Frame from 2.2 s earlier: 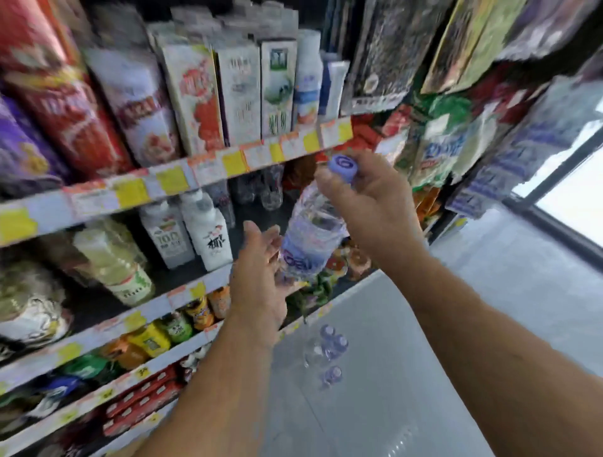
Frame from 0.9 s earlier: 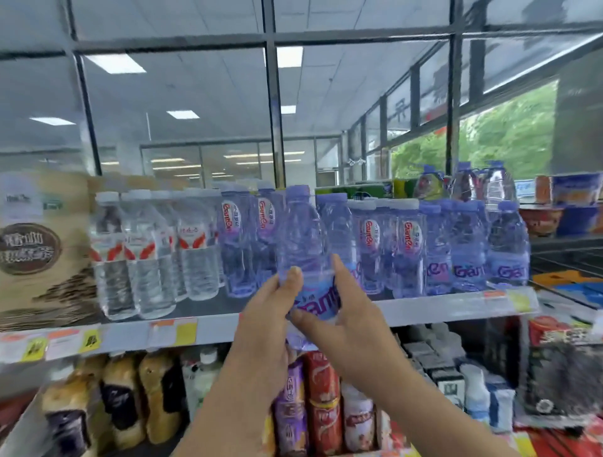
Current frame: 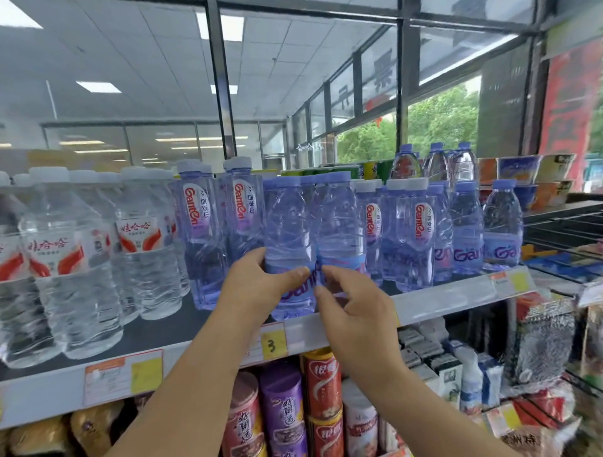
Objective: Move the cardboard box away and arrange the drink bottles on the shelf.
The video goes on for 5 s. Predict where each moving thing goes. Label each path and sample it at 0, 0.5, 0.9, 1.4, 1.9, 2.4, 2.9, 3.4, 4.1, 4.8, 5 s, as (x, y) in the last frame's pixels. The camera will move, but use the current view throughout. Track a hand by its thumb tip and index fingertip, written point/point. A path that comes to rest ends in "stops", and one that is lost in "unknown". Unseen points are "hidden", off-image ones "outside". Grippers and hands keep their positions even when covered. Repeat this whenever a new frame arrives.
small square Ganten bottle with white cap: (413, 234) (413, 234) (413, 234) (413, 234) (413, 234) (413, 234) outside outside (590, 398) (401, 270) (388, 249)
left hand: (305, 273)/(295, 259) (315, 271)/(303, 259) (316, 265)/(289, 249) (406, 354)/(361, 328) outside outside outside outside outside (474, 292)/(401, 263) (435, 276)/(389, 250)
right hand: (317, 289)/(319, 268) (339, 288)/(364, 253) (358, 321)/(370, 286) (436, 398)/(434, 356) outside outside outside outside outside (448, 291)/(437, 269) (415, 301)/(412, 244)

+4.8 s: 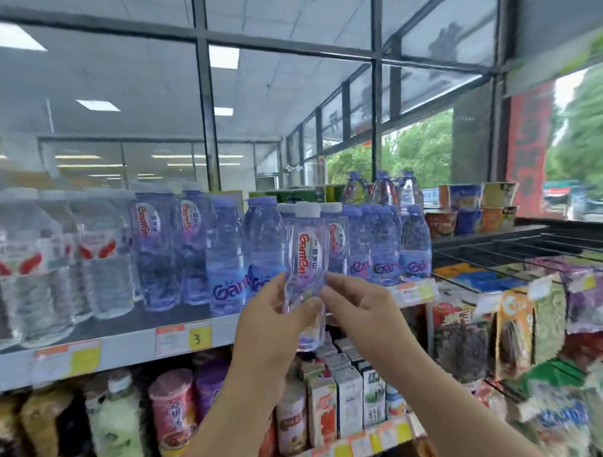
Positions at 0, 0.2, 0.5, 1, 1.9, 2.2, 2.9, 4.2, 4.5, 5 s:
small square Ganten bottle with white cap: (306, 275) (303, 258) (312, 236) (311, 244) (306, 251) stops
left hand: (325, 287)/(299, 268) (321, 279)/(298, 259) (330, 257)/(291, 239) (329, 260)/(297, 246) (289, 267)/(288, 260) (292, 270)/(290, 263) (370, 365)/(384, 377) outside outside outside
right hand: (321, 289)/(316, 272) (302, 298)/(310, 254) (315, 276)/(328, 239) (316, 280)/(325, 247) (301, 280)/(323, 249) (303, 275)/(319, 253) (380, 390)/(381, 377) outside outside outside

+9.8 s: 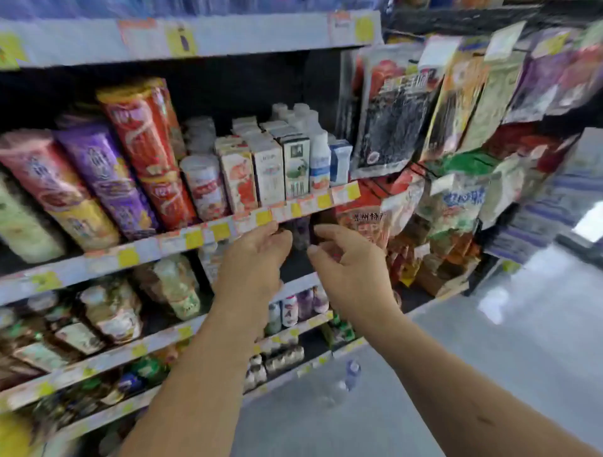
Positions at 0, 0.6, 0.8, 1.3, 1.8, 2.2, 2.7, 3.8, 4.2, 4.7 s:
tall square Ganten bottle with white cap: (351, 375) (351, 375) (351, 375) (353, 376) (363, 359) (378, 293) (400, 203) hidden hidden outside
left hand: (287, 226)/(280, 217) (340, 353)/(338, 345) (345, 372)/(344, 368) (339, 370)/(338, 367) (352, 366)/(346, 354) (357, 315)/(348, 288) (393, 215)/(350, 169) unknown
right hand: (314, 242)/(315, 222) (368, 363)/(365, 353) (363, 381)/(361, 371) (349, 382)/(353, 362) (363, 363)/(364, 350) (372, 296)/(376, 274) (379, 158)/(394, 106) outside outside outside

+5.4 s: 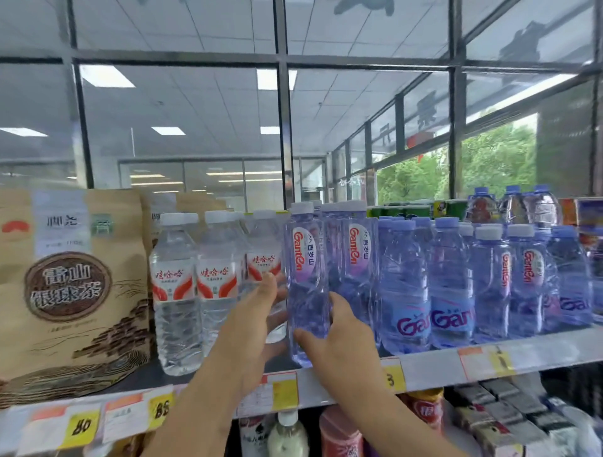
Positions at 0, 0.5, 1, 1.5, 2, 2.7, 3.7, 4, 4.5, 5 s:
tall square Ganten bottle with white cap: (307, 283) (311, 276) (313, 276) (315, 268) stops
left hand: (273, 275)/(296, 271) (293, 266)/(310, 270) (304, 270)/(320, 274) (375, 318)/(366, 304) outside outside outside outside outside outside
right hand: (297, 329)/(317, 296) (312, 320)/(330, 311) (323, 342)/(330, 320) (397, 404)/(397, 375) outside outside outside outside outside outside

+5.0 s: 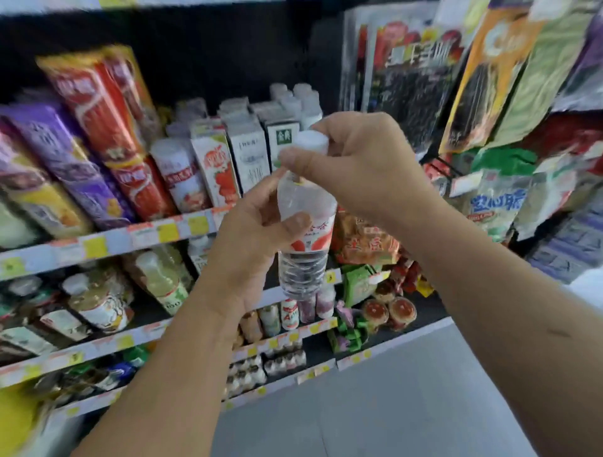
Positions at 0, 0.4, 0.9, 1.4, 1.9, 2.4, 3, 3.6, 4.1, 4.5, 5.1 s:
clear Wahaha bottle with red and white label: (305, 219) outside hidden hidden hidden outside outside outside outside outside outside
left hand: (310, 215)/(297, 171) outside unknown

